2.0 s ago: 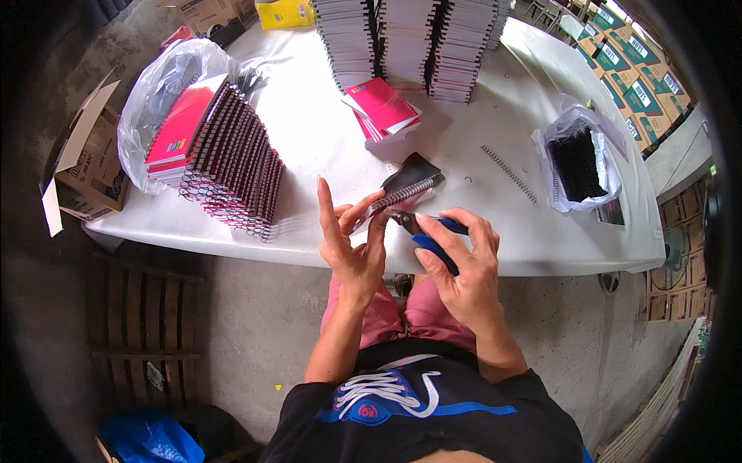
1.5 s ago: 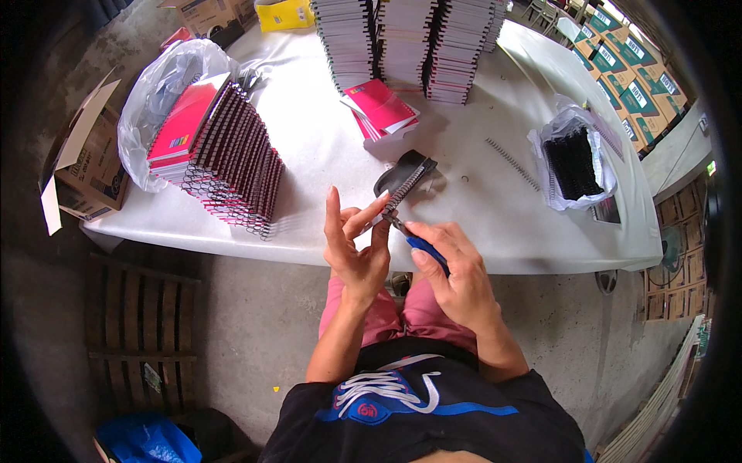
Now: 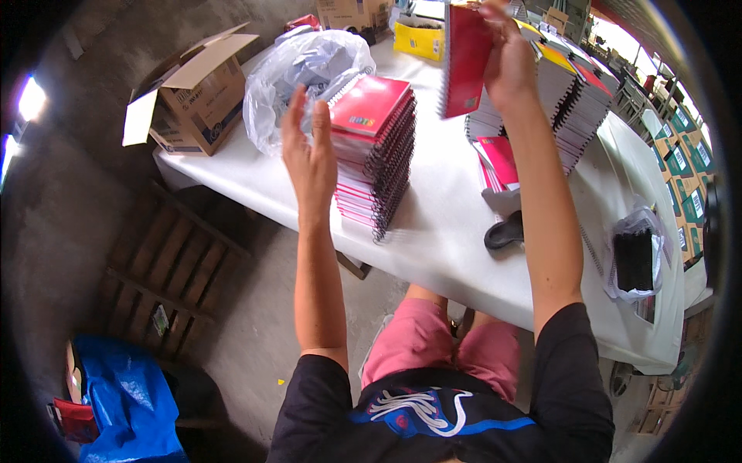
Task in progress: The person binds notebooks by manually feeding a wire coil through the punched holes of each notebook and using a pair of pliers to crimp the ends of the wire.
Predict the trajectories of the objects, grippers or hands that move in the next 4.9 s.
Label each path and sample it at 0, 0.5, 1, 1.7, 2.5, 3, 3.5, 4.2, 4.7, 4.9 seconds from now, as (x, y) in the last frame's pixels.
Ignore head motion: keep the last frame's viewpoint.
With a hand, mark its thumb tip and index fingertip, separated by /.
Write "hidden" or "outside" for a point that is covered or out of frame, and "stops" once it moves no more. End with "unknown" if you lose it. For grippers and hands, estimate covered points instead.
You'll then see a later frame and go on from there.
black rubber pad: (504, 233) (504, 233) (504, 233) (504, 233) (504, 233) (504, 233) (504, 233) (504, 233) (521, 217) (544, 273)
red notebook: (466, 60) (373, 105) stops
red notebook: (501, 160) (501, 160) (501, 160) (513, 183) (491, 266) (490, 262) (489, 263) (489, 269) (490, 271) (492, 265)
black wire coil: (589, 248) (589, 248) (589, 248) (589, 248) (566, 239) (556, 273) (553, 274) (558, 274) (558, 294) (556, 288)
left hand: (324, 106)/(305, 92) (310, 117)/(322, 102) (307, 125)/(303, 111) (513, 268)/(506, 224) (517, 282)/(503, 258) (516, 278)/(503, 255) (520, 278)/(501, 258) (509, 277)/(491, 254) stops
right hand: (480, 19)/(477, 8) (410, 38)/(390, 33) (418, 65)/(414, 60) (524, 198)/(534, 190) (556, 249)/(552, 226) (535, 283)/(532, 271) (537, 278)/(528, 272) (533, 267)/(522, 258) (525, 236)/(518, 221) (546, 273)/(538, 267)

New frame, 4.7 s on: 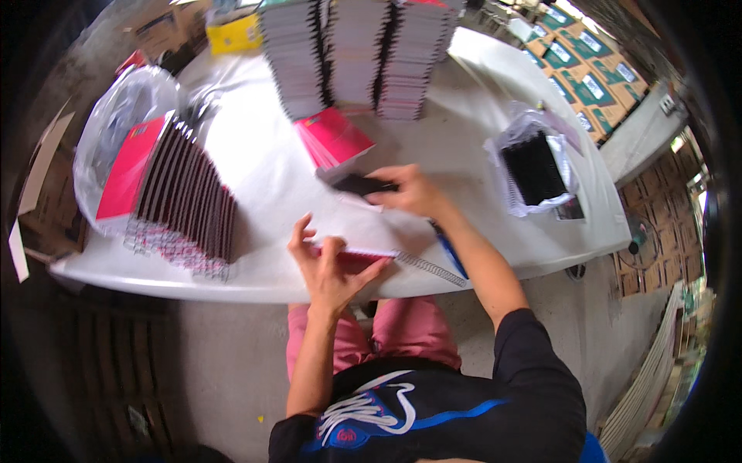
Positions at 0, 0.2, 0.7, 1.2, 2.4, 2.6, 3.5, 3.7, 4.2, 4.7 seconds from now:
blue-handled pliers: (448, 245) (448, 245) (448, 245) (448, 245) (448, 245) (448, 245) (365, 275) (369, 278) (371, 296) (468, 237)
black rubber pad: (362, 185) (412, 239) (427, 246) (418, 241) (357, 210) (382, 211) stops
red notebook: (351, 259) (350, 252) (353, 249) (353, 249) (360, 253) (356, 254) (347, 235) (349, 228) (348, 231) (340, 236)
black wire coil: (430, 267) (423, 265) (408, 254) (405, 253) (367, 247) (363, 248) (350, 229) (354, 225) (353, 225) (341, 215)
left hand: (384, 262)/(339, 245) (383, 256)/(342, 242) (386, 254)/(345, 232) (377, 253)/(337, 235) (375, 252)/(314, 223) (329, 236)/(315, 226) (333, 250)/(266, 227) (334, 250)/(268, 229) (338, 253)/(278, 239) (297, 245)/(262, 226)
right hand: (378, 202)/(363, 190) (417, 235)/(404, 233) (422, 233)/(412, 230) (409, 231)/(393, 222) (377, 212)/(362, 198) (431, 227)/(439, 187) (366, 292)/(357, 257) (369, 293)/(361, 256) (381, 298)/(360, 273) (463, 242)/(471, 220)

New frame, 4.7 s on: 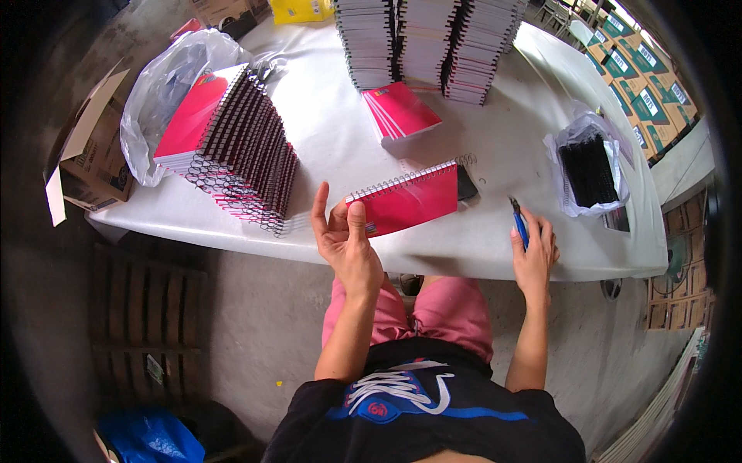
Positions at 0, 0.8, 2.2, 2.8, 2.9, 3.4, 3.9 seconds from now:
red notebook: (403, 201) (221, 77) (192, 112) stops
red notebook: (406, 110) (406, 110) (423, 101) (402, 222) (391, 221) (385, 225) (392, 223)
black wire coil: (409, 178) (171, 58) (159, 107) hidden hidden hidden hidden
black wire coil: hidden hidden hidden hidden hidden (526, 159) (467, 208)
black wire coil: hidden hidden hidden hidden hidden (544, 145) (492, 122)
left hand: (359, 205)/(325, 185) (170, 206)/(134, 207) (337, 210)/(290, 193) (420, 228)/(416, 204) (410, 227)/(406, 204) (431, 223)/(406, 213) (433, 221)/(412, 211)
right hand: (514, 230)/(524, 210) (272, 34)/(286, 16) (427, 107)/(440, 94) (573, 177)/(580, 160) (572, 179)/(577, 161) (555, 158)/(543, 133) (461, 210)/(452, 198)

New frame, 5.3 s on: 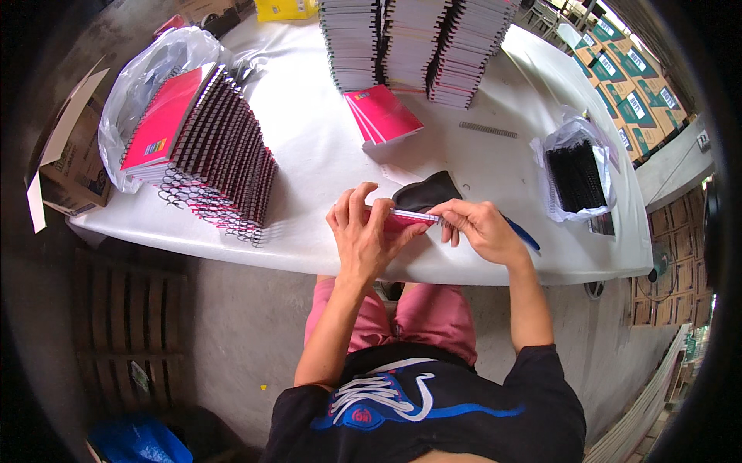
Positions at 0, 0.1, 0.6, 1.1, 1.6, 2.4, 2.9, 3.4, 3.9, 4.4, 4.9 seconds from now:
blue-handled pliers: (518, 233) (518, 233) (518, 233) (518, 233) (518, 233) (518, 233) (518, 233) (503, 230) (420, 257) (422, 263) (453, 237)
black rubber pad: (427, 191) (427, 191) (461, 229) (464, 222) (441, 211) (407, 197) (383, 186) (418, 174) stops
red notebook: (394, 222) (392, 224) (389, 227) (393, 222) (394, 222) (399, 227) (398, 224) (403, 219) (401, 209) (392, 205) (372, 203)
black wire coil: (454, 225) (467, 243) (459, 248) (462, 238) (441, 234) (419, 226) (408, 222) (411, 206) (407, 201) (402, 203) (372, 186)
left hand: (419, 228)/(391, 205) (419, 230)/(388, 209) (421, 236)/(380, 213) (420, 233)/(383, 207) (409, 229)/(382, 206) (418, 236)/(355, 191) (416, 240)/(359, 189) (371, 199)/(354, 185) (377, 219)/(363, 216) (383, 229)/(370, 223) (341, 210)/(327, 212)
right hand: (443, 216)/(431, 208) (441, 207)/(428, 194) (455, 217)/(443, 209) (447, 212)/(434, 200) (433, 209)/(419, 196) (411, 205)/(393, 192) (402, 193)/(387, 184) (496, 230)/(513, 199) (415, 265)/(416, 232) (413, 269)/(409, 239) (443, 243)/(442, 218)

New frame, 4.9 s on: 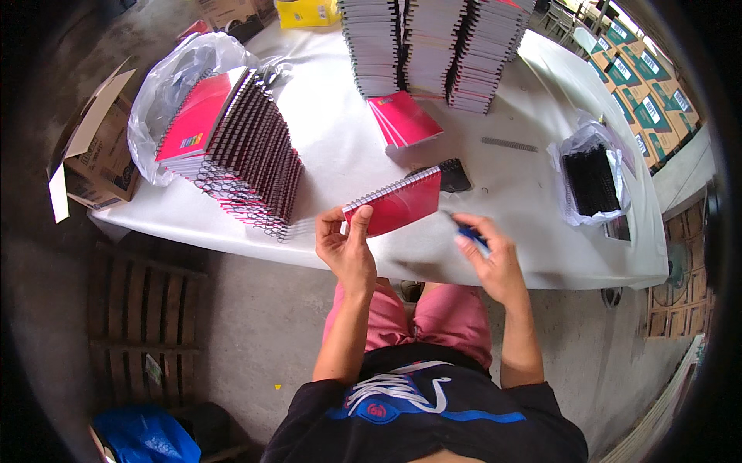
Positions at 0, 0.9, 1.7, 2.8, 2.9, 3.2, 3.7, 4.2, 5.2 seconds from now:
blue-handled pliers: (470, 235) (522, 234) stops
black rubber pad: (450, 176) (450, 176) (450, 176) (450, 176) (450, 176) (450, 176) (450, 176) (450, 176) (476, 240)
red notebook: (394, 204) (274, 28) (201, 108) stops
red notebook: (408, 118) (408, 118) (419, 115) (420, 212) (419, 212) (398, 216) (404, 212) (411, 212) (409, 235)
black wire coil: (394, 186) (250, 35) hidden hidden hidden hidden hidden hidden hidden
black wire coil: (509, 145) (509, 145) (509, 145) (509, 145) (518, 145) (495, 183) (484, 219) (490, 212) (502, 257)
left hand: (365, 209)/(351, 210) (151, 181)/(137, 168) (189, 142)/(177, 133) (442, 228)/(432, 203) (457, 225)/(435, 201) (443, 220)/(410, 207) (446, 218)/(420, 197) (445, 221)/(424, 193) (439, 237)/(411, 222)
right hand: (461, 243)/(460, 219) outside (418, 102)/(432, 81) (495, 155)/(494, 135) (494, 151)/(493, 134) (472, 185)/(464, 174) (467, 217)/(458, 219) (468, 212)/(457, 191) (478, 233)/(459, 223)

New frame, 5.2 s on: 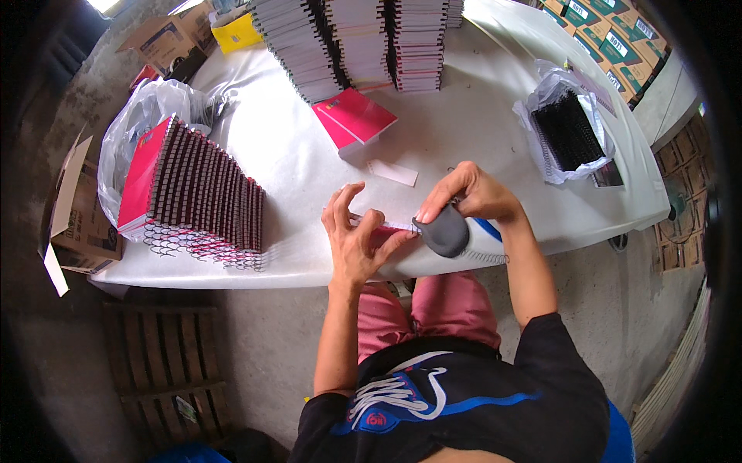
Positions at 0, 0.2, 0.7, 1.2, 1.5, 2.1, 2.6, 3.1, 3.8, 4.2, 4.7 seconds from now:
blue-handled pliers: (487, 227) (487, 227) (487, 227) (487, 227) (487, 227) (487, 227) (478, 218) (373, 264) (456, 229) (485, 218) hidden
black rubber pad: (444, 230) (442, 213) (410, 184) (399, 193) (391, 191) (367, 193) (411, 192) stops
red notebook: (383, 234) (384, 233) (380, 223) (386, 223) (391, 222) (393, 220) (375, 203) (368, 203) (366, 221) (376, 225) (150, 115)
black wire coil: (464, 251) (457, 240) (448, 232) (426, 229) (399, 229) (397, 224) (358, 196) (355, 212) (349, 208) (352, 214) (95, 130)
left hand: (410, 231)/(378, 223) (413, 232)/(382, 223) (409, 233)/(371, 209) (404, 232)/(338, 190) (411, 234)/(341, 193) (411, 230)/(342, 195) (356, 210)/(345, 210) (367, 231)/(350, 238) (327, 225)/(312, 212) (311, 238)/(300, 224) (139, 264)/(114, 266)
right hand: (448, 220)/(424, 215) (445, 207)/(425, 202) (429, 194)/(409, 180) (417, 190)/(400, 183) (415, 194)/(397, 181) (402, 186)/(388, 175) (486, 229)/(497, 199) (399, 270)/(387, 235) (457, 237)/(460, 203) (413, 227)/(419, 180) (166, 68)/(169, 56)

